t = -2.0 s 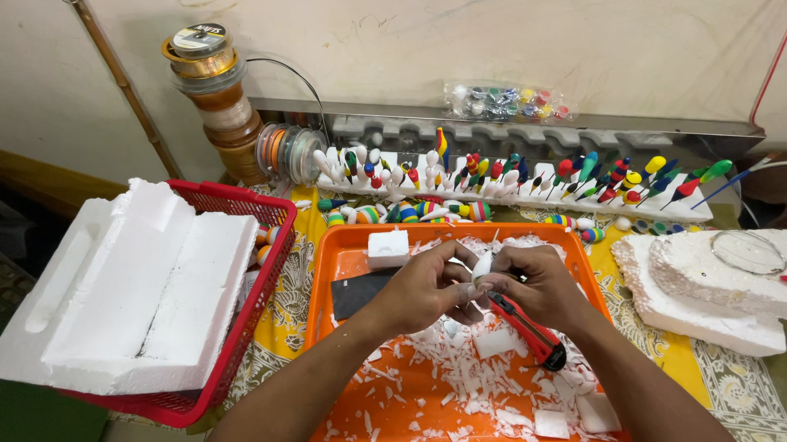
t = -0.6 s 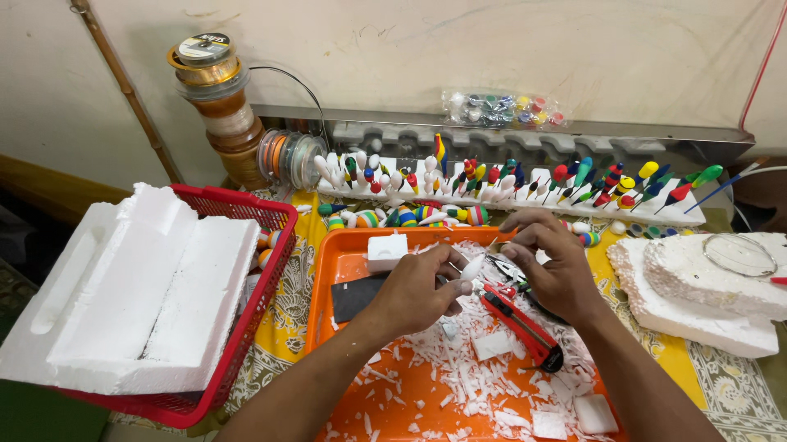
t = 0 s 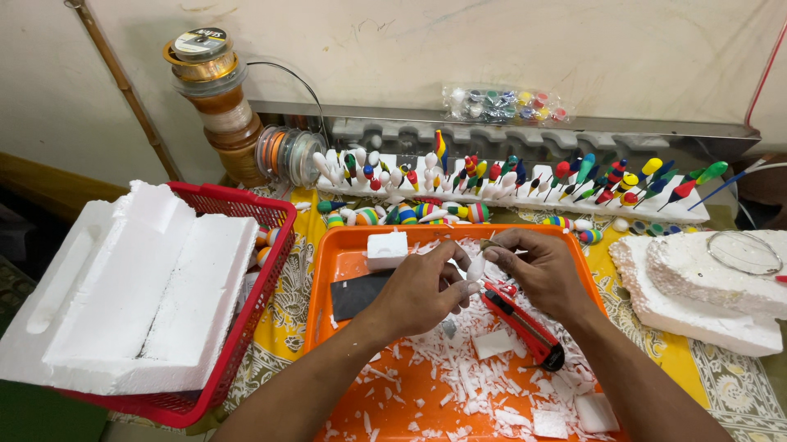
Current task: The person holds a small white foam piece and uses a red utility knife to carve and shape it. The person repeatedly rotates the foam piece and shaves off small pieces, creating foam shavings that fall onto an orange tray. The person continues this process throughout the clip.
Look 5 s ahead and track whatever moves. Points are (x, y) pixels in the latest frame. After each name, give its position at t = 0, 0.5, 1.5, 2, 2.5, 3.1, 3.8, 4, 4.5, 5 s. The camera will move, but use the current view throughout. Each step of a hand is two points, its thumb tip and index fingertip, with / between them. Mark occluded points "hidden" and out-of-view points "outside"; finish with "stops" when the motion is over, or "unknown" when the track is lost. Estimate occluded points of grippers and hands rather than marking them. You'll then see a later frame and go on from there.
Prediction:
small gray sandpaper strip: (487, 247) (487, 251) (487, 261) (487, 266) hidden hidden hidden hidden hidden hidden
left hand: (468, 290)/(470, 273) (479, 291)/(483, 265) (477, 288)/(484, 263) (475, 285)/(483, 260) (480, 290)/(488, 265) (481, 290)/(492, 265) (483, 291)/(499, 267) (479, 288)/(495, 265) (484, 293)/(493, 270) (485, 288)/(486, 271)
right hand: (488, 252)/(489, 258) (491, 247)/(492, 261) (474, 277)/(499, 285) (486, 268)/(514, 280) (481, 271)/(513, 281) (475, 282)/(508, 293) (481, 273)/(509, 289) (489, 262)/(517, 280) (484, 275)/(517, 289) (472, 283)/(508, 292)

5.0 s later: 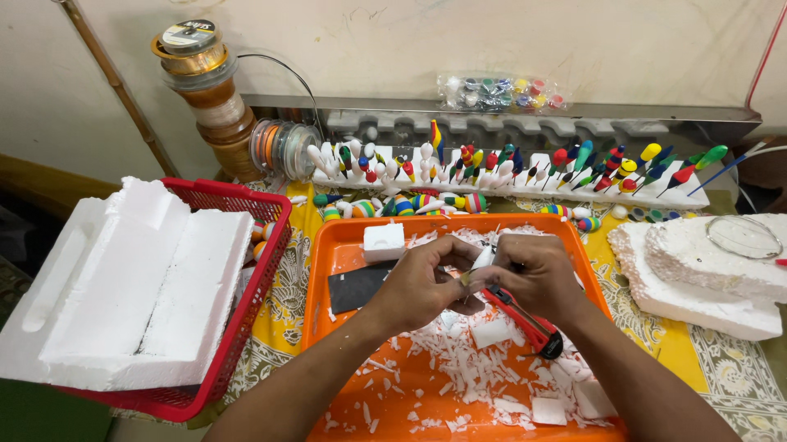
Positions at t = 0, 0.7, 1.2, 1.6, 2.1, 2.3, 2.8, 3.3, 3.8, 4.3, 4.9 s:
right hand: (469, 275)/(505, 283) (473, 271)/(509, 279) (482, 254)/(518, 270) (472, 271)/(509, 282) (484, 251)/(518, 268) (478, 265)/(512, 277) (466, 277)/(504, 287) (487, 252)/(522, 267) (516, 234)/(535, 257) (488, 255)/(518, 274) (470, 290)/(507, 289)

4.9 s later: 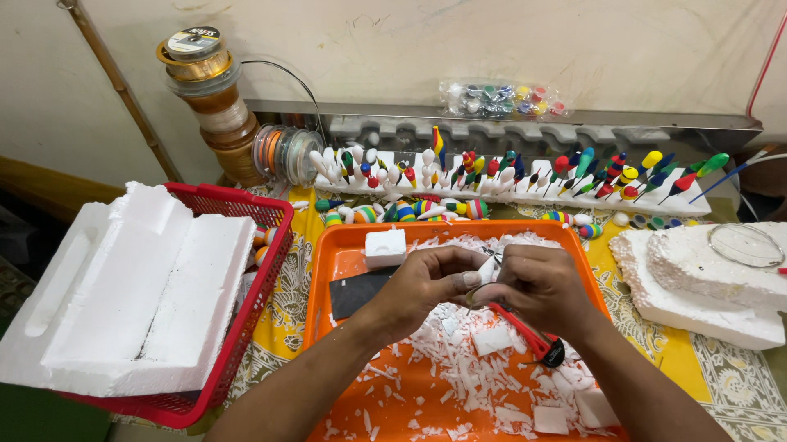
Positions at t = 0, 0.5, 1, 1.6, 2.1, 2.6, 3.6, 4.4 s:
small white foam float on a stick: (487, 270) (482, 279) (481, 282) (481, 282) (480, 278) (475, 282) (446, 234) (479, 265)
left hand: (477, 277)/(488, 265) (478, 287)/(486, 274) (479, 291)/(484, 281) (477, 288)/(481, 278) (476, 283)/(481, 275) (473, 284)/(479, 274) (444, 237)/(440, 222) (480, 279)/(483, 255)
right hand: (471, 296)/(508, 295) (480, 293)/(519, 292) (480, 293)/(521, 288) (476, 297)/(514, 291) (469, 309)/(511, 303) (486, 266)/(523, 278) (475, 269)/(485, 279) (479, 265)/(497, 278)

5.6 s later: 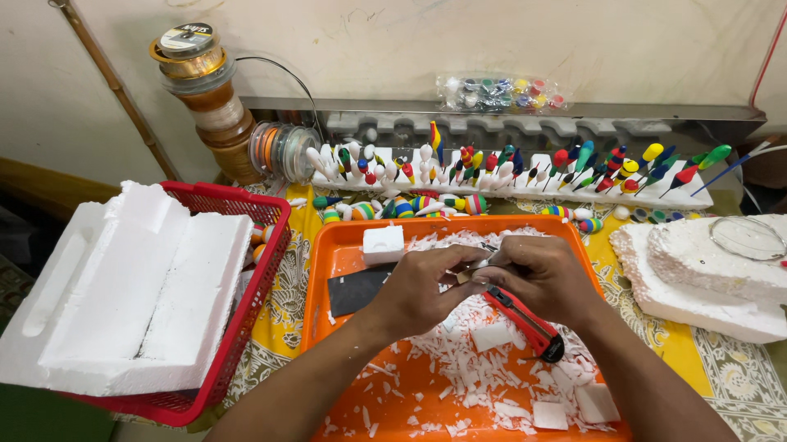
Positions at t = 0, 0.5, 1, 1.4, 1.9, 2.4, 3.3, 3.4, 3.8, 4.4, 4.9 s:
small white foam float on a stick: (478, 266) (473, 270) (473, 271) (474, 272) (472, 271) (471, 258) (482, 274) (477, 267) (456, 251) (438, 261) (427, 237)
small gray sandpaper strip: (489, 262) (485, 265) (489, 264) (486, 270) (487, 266) (502, 232) (492, 253) (495, 246) (493, 259) (481, 251) (494, 240)
left hand: (484, 284)/(488, 260) (474, 280)/(480, 262) (477, 282)/(479, 264) (474, 281)/(476, 269) (479, 280)/(482, 268) (470, 267)/(481, 246) (479, 280)/(487, 250) (474, 278)/(481, 242) (461, 255)/(471, 237) (467, 270)/(466, 268) (436, 251)/(446, 220)
right hand: (476, 270)/(495, 275) (479, 266)/(495, 274) (479, 275)/(491, 277) (475, 285)/(488, 284) (479, 274)/(495, 278) (515, 232)/(524, 248) (492, 249)/(508, 264) (504, 239)/(513, 256) (500, 251)/(494, 242) (502, 232)/(487, 215) (501, 235)/(505, 237)

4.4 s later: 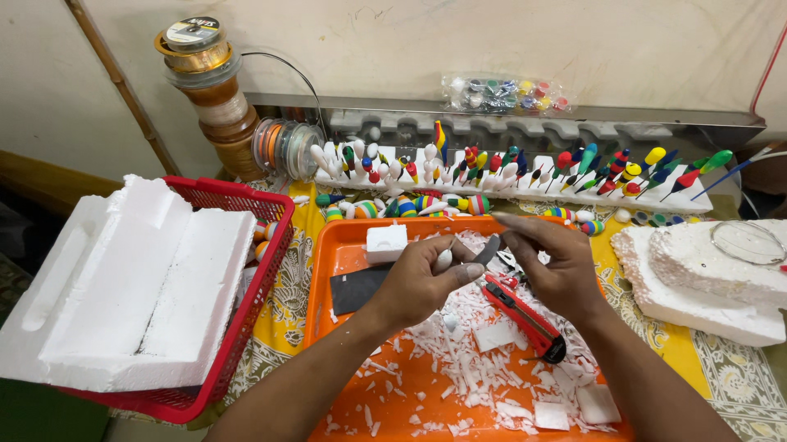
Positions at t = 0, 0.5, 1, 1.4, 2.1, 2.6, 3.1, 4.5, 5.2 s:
small white foam float on a stick: (444, 260) (433, 236) (415, 215) (423, 215) (428, 221) (431, 223) (431, 225) (439, 227) (451, 254)
small gray sandpaper strip: (488, 250) (500, 240) (506, 239) (508, 243) (512, 250) (512, 250) (512, 250) hidden (480, 262)
red utility knife: (526, 319) (526, 319) (526, 319) (526, 319) (494, 291) (498, 300) (494, 354) stops
green and black pliers: (518, 270) (518, 270) (518, 270) (518, 270) (518, 270) (518, 270) (518, 270) (507, 289) (545, 311)
left hand: (473, 270)/(471, 267) (442, 250)/(452, 220) (433, 215)/(422, 206) (433, 216)/(426, 209) (442, 222)/(438, 211) (443, 226)/(439, 214) (445, 229)/(440, 218) (449, 233)/(445, 222) (458, 261)/(462, 254)
right hand: (509, 232)/(494, 215) (507, 235)/(511, 237) (510, 231)/(512, 231) (499, 265)/(497, 244) (506, 331)/(498, 310) (492, 322)/(505, 286) (496, 318)/(499, 285) (515, 279)/(499, 270) (484, 274)/(488, 265)

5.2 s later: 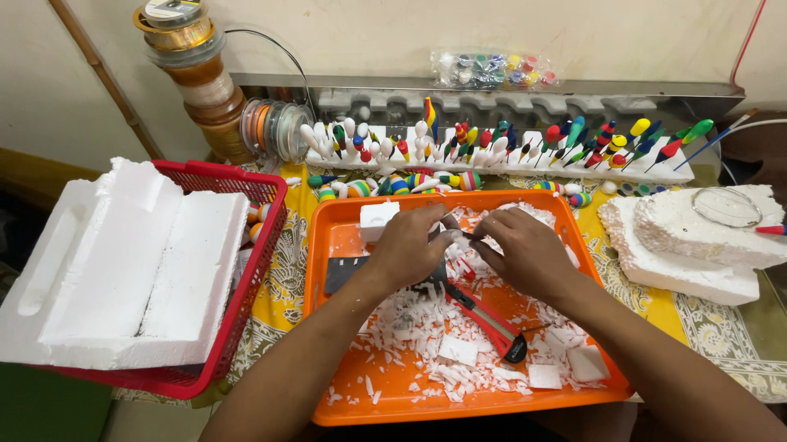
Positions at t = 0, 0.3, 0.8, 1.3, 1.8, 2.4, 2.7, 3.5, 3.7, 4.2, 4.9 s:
small white foam float on a stick: (443, 228) (446, 228) (422, 204) (451, 218) (448, 217) (464, 224) (464, 226) (466, 233) stops
small gray sandpaper strip: (471, 236) (468, 236) (466, 207) (488, 218) (499, 203) (480, 227) stops
green and black pliers: (533, 276) (552, 286) (552, 286) (552, 286) (552, 286) hidden hidden hidden hidden hidden hidden
left hand: (450, 234)/(453, 228) (455, 233)/(461, 226) (423, 185)/(431, 188) (452, 219)/(445, 208) (448, 221)/(454, 206) (469, 241)/(469, 214) (469, 243)/(468, 215) (469, 243)/(472, 221) (472, 243)/(474, 220) (468, 242)/(474, 219) (469, 248)/(476, 221)
right hand: (476, 247)/(479, 238) (472, 242)/(463, 230) (472, 214)/(458, 217) (474, 225)/(471, 226) (510, 192)/(478, 206) (479, 228)/(477, 219) (478, 229)/(474, 234) (477, 229)/(477, 236) (482, 226)/(482, 231) (481, 232)/(483, 237) (480, 232)/(483, 239)

